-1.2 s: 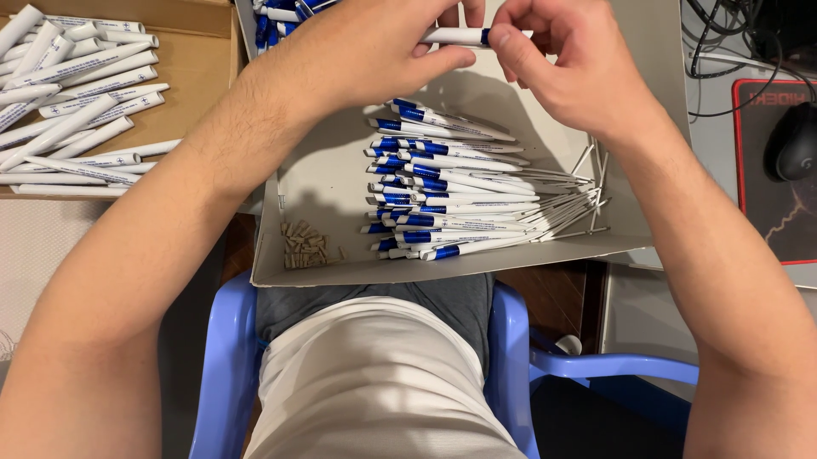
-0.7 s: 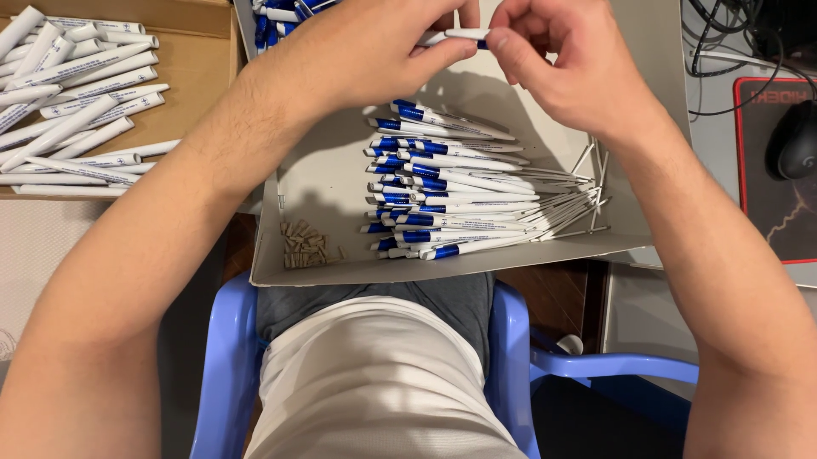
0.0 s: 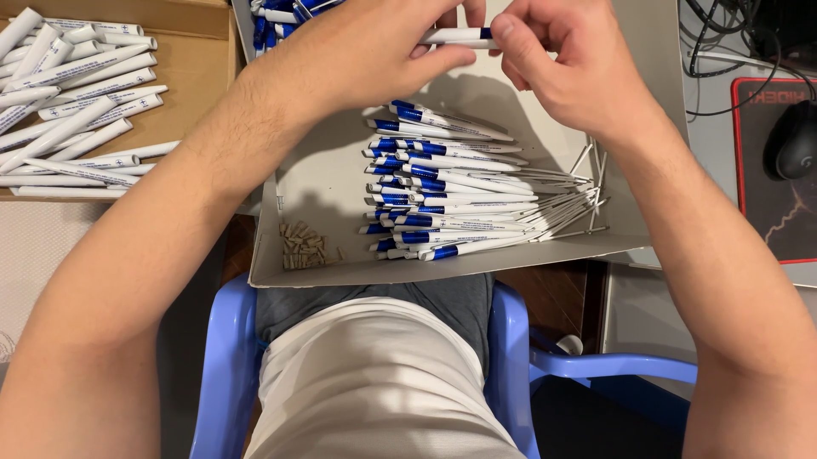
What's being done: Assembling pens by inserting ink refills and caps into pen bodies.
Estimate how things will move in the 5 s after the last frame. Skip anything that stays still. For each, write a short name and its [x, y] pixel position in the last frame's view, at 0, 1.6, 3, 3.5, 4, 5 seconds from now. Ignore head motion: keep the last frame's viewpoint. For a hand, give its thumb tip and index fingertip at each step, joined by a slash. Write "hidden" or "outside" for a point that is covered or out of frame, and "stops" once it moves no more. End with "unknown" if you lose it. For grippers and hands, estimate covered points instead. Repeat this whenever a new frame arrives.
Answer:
assembled white and blue pen: [470, 37] [462, 176] hidden hidden hidden hidden
thin white ink refill: hidden [587, 97] [581, 99] [569, 90] [552, 83] [570, 42]
left hand: [466, 59]/[460, 34] [321, 33]/[332, 21] [307, 159]/[308, 136] [288, 191]/[298, 152] [494, 20]/[491, 36] [482, 5]/[492, 8]
right hand: [498, 20]/[505, 60] [454, 194]/[435, 170] [615, 121]/[599, 128] [577, 101]/[585, 102] [568, 100]/[571, 103] [593, 43]/[569, 44]

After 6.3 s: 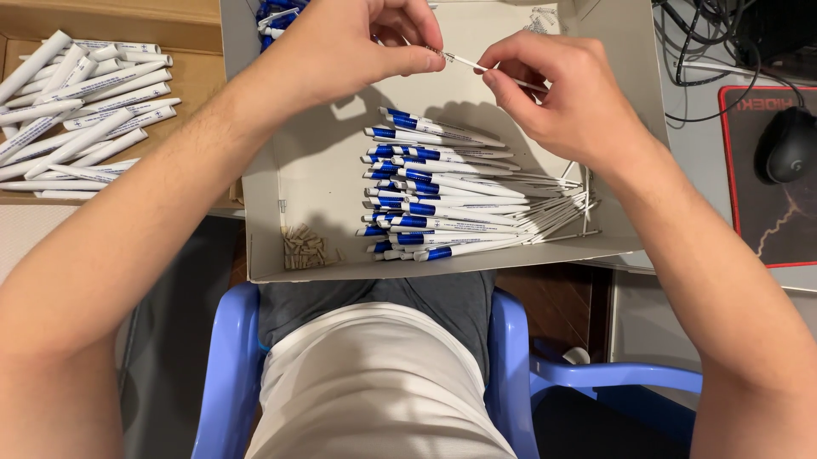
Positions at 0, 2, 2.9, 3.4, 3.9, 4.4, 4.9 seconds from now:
thin white ink refill: [492, 73] [498, 77] [506, 81] [501, 84] [508, 68] [484, 93] [472, 105]
white pen barrel: hidden [179, 157] [179, 157] [186, 159] [345, 36] [409, 104] [416, 116]
small metal spring: [448, 56] [469, 77] [481, 85] [477, 86] [480, 64] [459, 95] hidden
left hand: [443, 64]/[435, 54] [345, 50]/[345, 42] [130, 54]/[116, 52] [182, 155]/[163, 168] [353, 53]/[354, 21] [423, 111]/[415, 93] [426, 120]/[423, 106]
right hand: [492, 76]/[486, 78] [492, 78]/[487, 83] [509, 90]/[501, 89] [502, 91]/[496, 91] [503, 71]/[502, 69] [484, 98]/[482, 96] [488, 110]/[452, 89]

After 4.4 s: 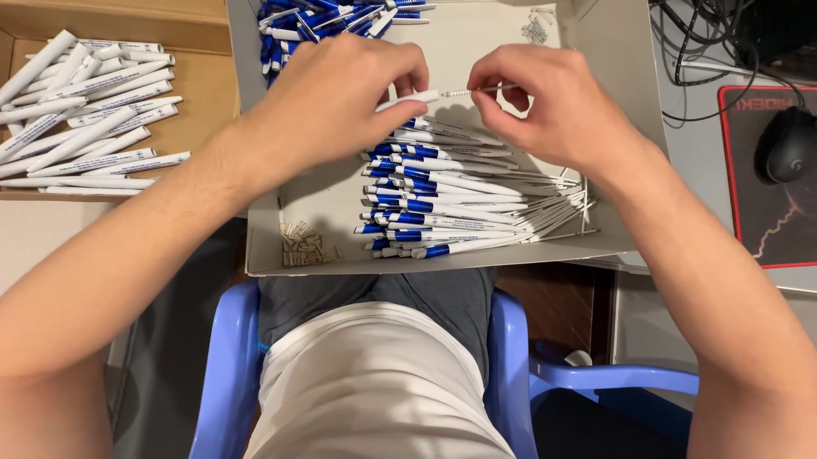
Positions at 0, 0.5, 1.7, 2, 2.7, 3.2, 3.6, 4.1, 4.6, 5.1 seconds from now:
thin white ink refill: [480, 91] [469, 103] hidden hidden hidden hidden hidden hidden hidden hidden
white pen barrel: [406, 101] [413, 113] [338, 32] [313, 5] [358, 44] [352, 18] [341, 6] [323, 3] [379, 73] [400, 100]
blue pen cap with white clip: hidden hidden hidden hidden [409, 37] [399, 20] [389, 10] outside [426, 76] [449, 101]
left hand: [420, 108]/[413, 91] [424, 118]/[421, 104] outside/[312, 16] [324, 6]/[325, 9] [418, 59]/[392, 75] [380, 54]/[384, 48] [378, 34]/[375, 32] [377, 15]/[331, 40] [417, 95]/[426, 94] [433, 117]/[440, 119]
right hand: [481, 96]/[478, 93] [483, 107]/[448, 86] [345, 86]/[371, 89] [357, 83]/[365, 90] [420, 80]/[435, 94] [352, 201]/[357, 215] [297, 207]/[316, 196] [297, 197]/[302, 200] [475, 73]/[480, 60] [464, 81]/[467, 77]

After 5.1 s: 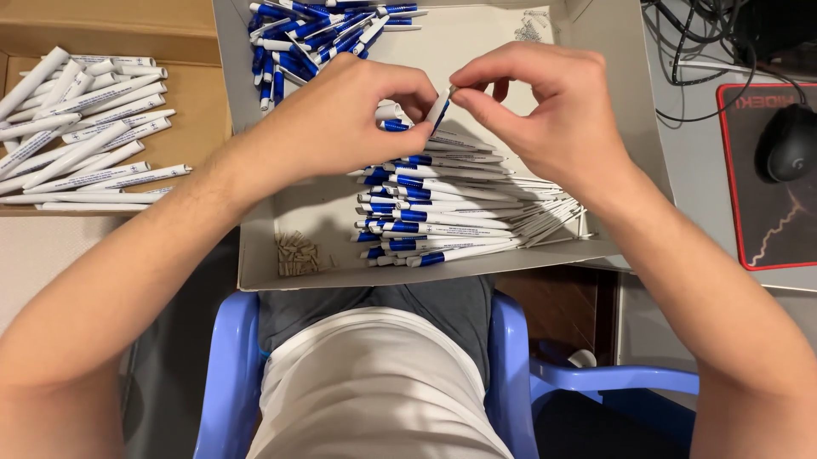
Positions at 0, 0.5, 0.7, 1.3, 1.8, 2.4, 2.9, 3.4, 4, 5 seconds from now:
white pen barrel: [389, 112] [384, 108] [385, 107] [378, 79] [391, 115] [387, 123] [390, 122] [396, 127] [411, 118] [397, 148]
blue pen cap with white clip: [439, 111] [436, 107] [436, 107] [471, 74] [468, 87] [463, 109] [460, 114] [457, 121] [463, 116] [462, 147]
left hand: [424, 127]/[432, 129] [426, 122]/[427, 127] [426, 122]/[431, 128] [380, 108]/[395, 70] [406, 130]/[425, 97] [402, 128]/[405, 122] [404, 128]/[407, 121] [410, 136]/[414, 125] [421, 124]/[421, 128] [381, 156]/[400, 146]
right hand: [454, 90]/[457, 87] [446, 101]/[448, 90] [441, 106]/[439, 95] [472, 84]/[471, 71] [462, 91]/[440, 85] [455, 117]/[452, 107] [448, 123]/[447, 113] [448, 131]/[445, 117] [450, 125]/[453, 115] [457, 171]/[456, 137]

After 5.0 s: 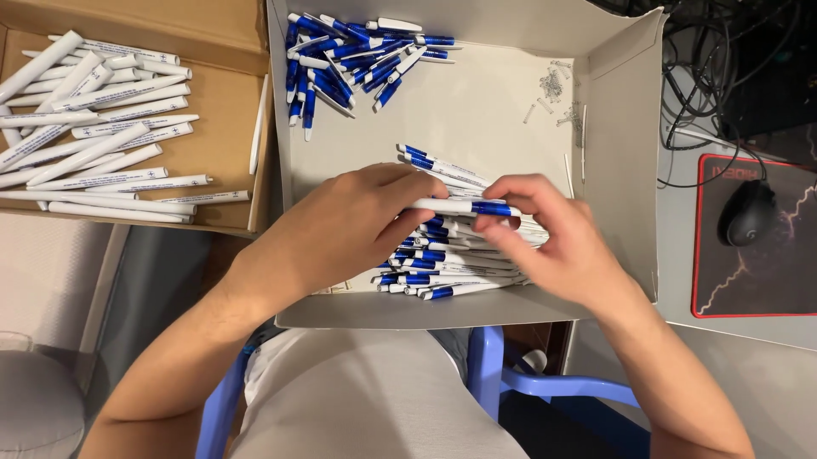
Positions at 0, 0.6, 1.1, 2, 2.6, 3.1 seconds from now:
blue pen cap with white clip: [493, 208] [487, 222] [489, 220] [487, 225] [479, 225] [487, 224]
left hand: [422, 212]/[438, 201] [420, 230]/[437, 210] stops
right hand: [485, 229]/[489, 198] [485, 230]/[482, 209] [472, 244]/[482, 192] [482, 230]/[485, 221] [486, 227]/[489, 228] [473, 251]/[474, 207]

